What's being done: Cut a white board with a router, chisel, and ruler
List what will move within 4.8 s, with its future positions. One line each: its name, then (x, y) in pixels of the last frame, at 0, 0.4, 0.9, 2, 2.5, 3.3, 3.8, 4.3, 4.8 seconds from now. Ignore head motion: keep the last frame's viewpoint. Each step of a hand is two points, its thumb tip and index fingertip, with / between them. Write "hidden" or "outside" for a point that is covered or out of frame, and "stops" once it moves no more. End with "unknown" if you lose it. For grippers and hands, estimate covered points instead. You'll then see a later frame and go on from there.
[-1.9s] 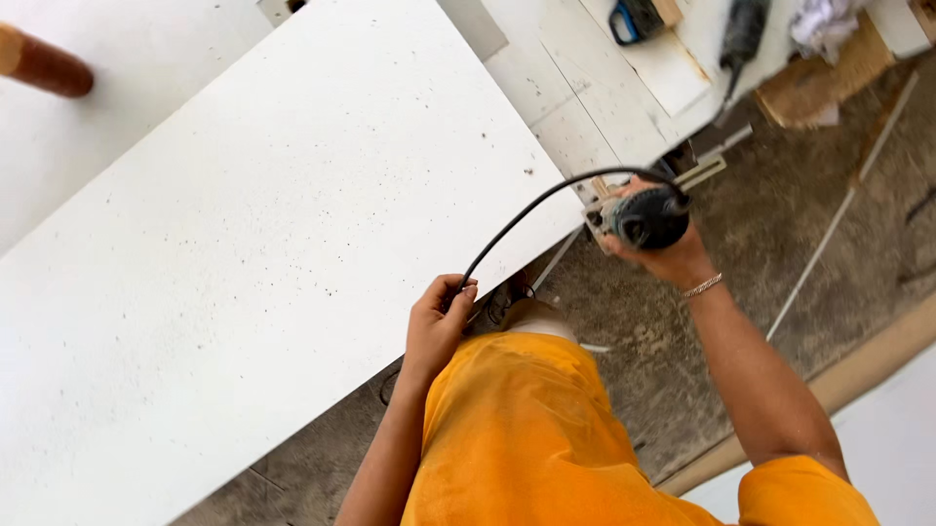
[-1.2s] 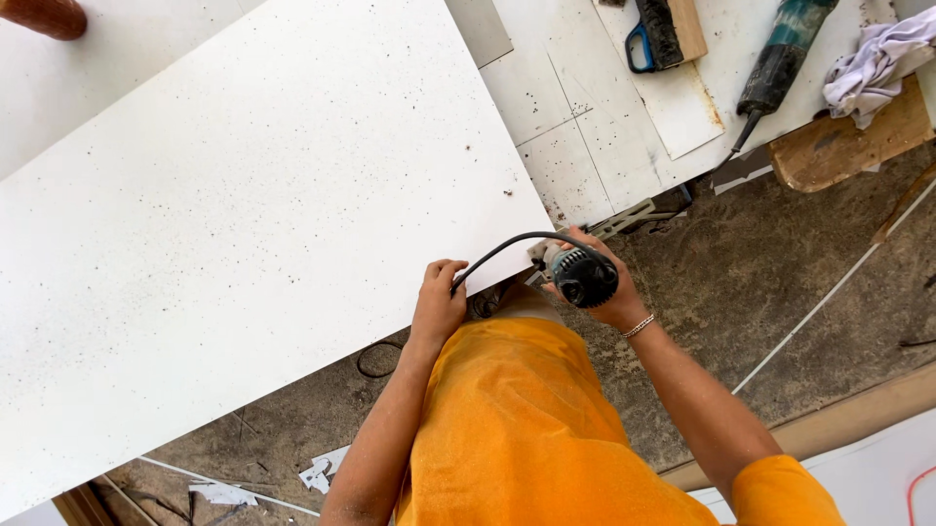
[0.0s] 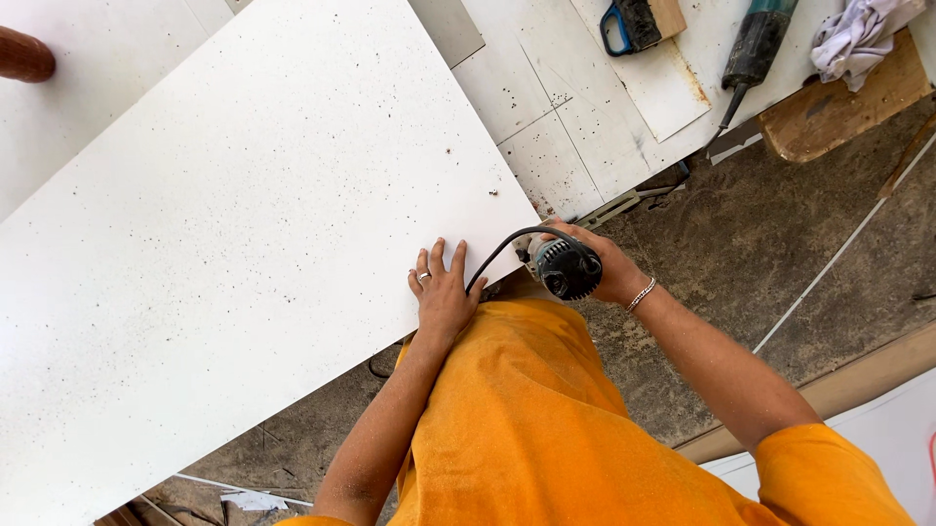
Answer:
teal and silver corded trim router: (560, 264) (552, 249) (544, 238) (504, 162) (477, 116) (429, 35) outside outside outside
left hand: (484, 282)/(462, 245) (497, 290)/(461, 244) (449, 239)/(440, 225) (458, 215)/(412, 171) (458, 215)/(413, 171) (432, 134)/(397, 128) (431, 132)/(392, 123) stops
right hand: (553, 271)/(540, 234) (544, 258)/(532, 222) (536, 248)/(525, 210) (493, 193)/(486, 137) (468, 159)/(471, 123) (431, 92)/(426, 42) (400, 39)/outside (385, 1)/outside outside

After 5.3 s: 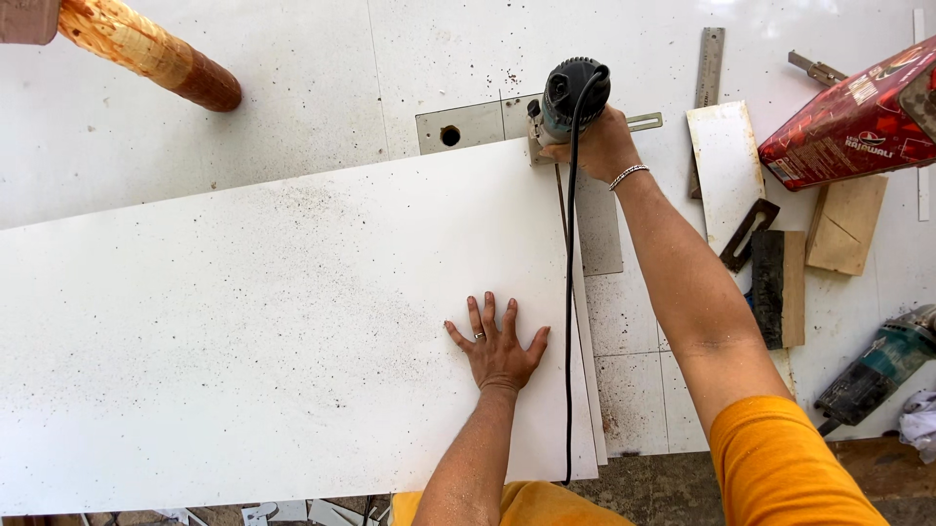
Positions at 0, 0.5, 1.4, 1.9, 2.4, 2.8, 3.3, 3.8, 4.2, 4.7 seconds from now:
teal and silver corded trim router: (569, 102) (564, 80) outside outside outside outside outside outside outside outside
thin white offcut strip: (585, 319) (593, 283) outside hidden hidden hidden hidden hidden hidden hidden
left hand: (545, 327)/(513, 303) (541, 330)/(511, 303) outside outside outside outside outside outside outside outside
right hand: (546, 155)/(563, 108) (553, 118)/(566, 68) outside outside outside outside outside outside outside outside

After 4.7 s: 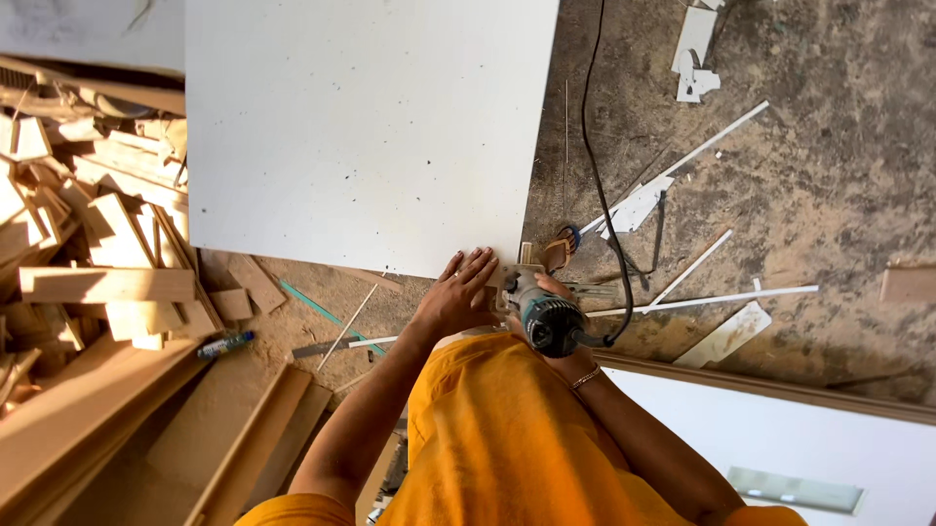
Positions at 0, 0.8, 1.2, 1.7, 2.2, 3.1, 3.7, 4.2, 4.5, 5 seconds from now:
teal and silver corded trim router: (544, 316) (514, 287) (495, 235) (479, 162) (503, 104) (583, 27) outside outside outside outside
left hand: (497, 326)/(499, 260) (482, 293)/(496, 241) (473, 247)/(486, 194) (471, 194)/(473, 133) (374, 264)/(340, 285) (219, 185)/(191, 208) (241, 166)/(198, 169) outside outside outside
right hand: (515, 318)/(552, 273) (508, 285)/(514, 257) (499, 242)/(504, 206) (473, 181)/(491, 143) (498, 133)/(516, 97) (536, 60)/(563, 29) outside outside outside outside

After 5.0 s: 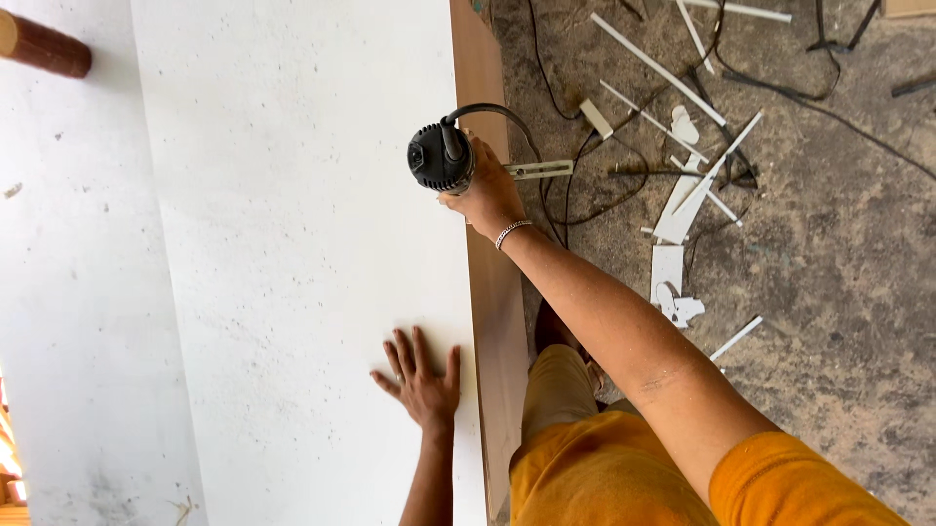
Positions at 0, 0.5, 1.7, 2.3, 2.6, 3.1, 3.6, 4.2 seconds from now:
teal and silver corded trim router: (442, 159) (451, 79) outside outside outside outside outside hidden
left hand: (455, 349)/(414, 329) (435, 292)/(397, 273) (375, 10)/(358, 13) outside outside outside unknown
right hand: (441, 194)/(458, 144) (444, 113)/(460, 70) outside outside outside outside outside unknown

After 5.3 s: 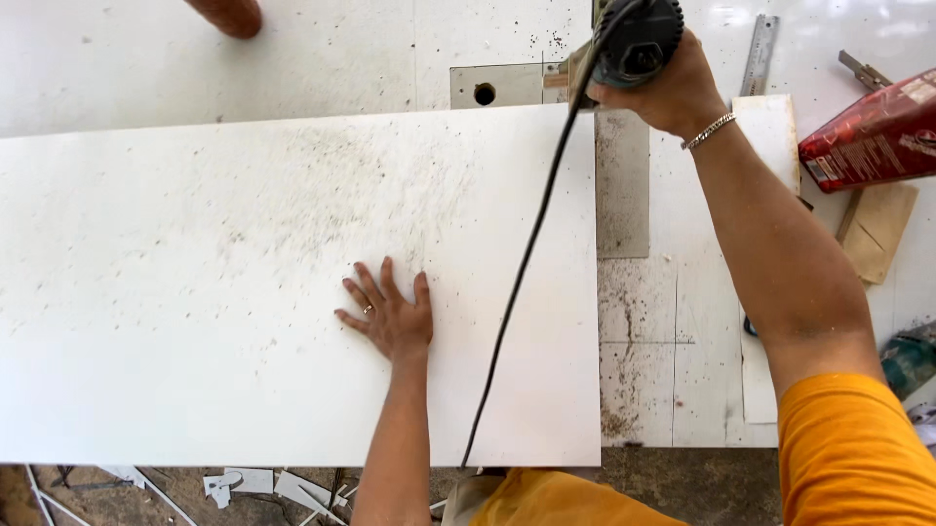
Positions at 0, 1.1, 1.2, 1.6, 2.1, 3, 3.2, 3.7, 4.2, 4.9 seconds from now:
teal and silver corded trim router: (629, 44) (623, 54) (623, 54) (614, 63) (602, 60) (553, 64) (522, 65) (447, 69) (331, 71) (129, 96)
left hand: (419, 279)/(385, 260) (419, 250)/(385, 234) (420, 249)/(386, 233) (422, 248)/(389, 230) (426, 252)/(391, 232) (295, 216)/(256, 201) (285, 220)/(246, 203) (260, 223)/(221, 207) (232, 228)/(189, 211) (23, 263)/(7, 248)
right hand: (592, 95)/(607, 51) (595, 95)/(604, 45) (597, 94)/(600, 46) (590, 98)/(600, 56) (572, 98)/(590, 67) (525, 100)/(533, 68) (494, 103)/(503, 69) (421, 109)/(440, 82) (313, 116)/(323, 89) (122, 141)/(134, 109)

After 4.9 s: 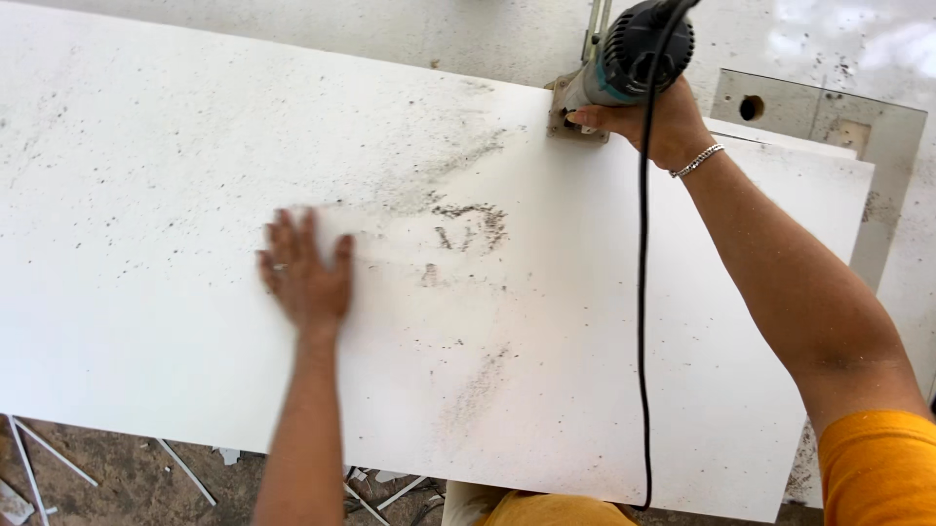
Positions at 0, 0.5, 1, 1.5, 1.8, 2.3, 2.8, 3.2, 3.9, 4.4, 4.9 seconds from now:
teal and silver corded trim router: (624, 67) (429, 52) (365, 37) (316, 18) outside outside outside outside outside outside outside
left hand: (349, 237)/(311, 210) (186, 228)/(153, 199) (165, 225)/(127, 195) (156, 216)/(115, 188) (140, 198)/(92, 164) (89, 158)/(55, 121) outside outside outside outside outside
right hand: (575, 120)/(602, 82) (396, 101)/(414, 69) (336, 90)/(353, 47) (283, 72)/(305, 35) (223, 41)/(244, 2) outside outside outside outside outside outside

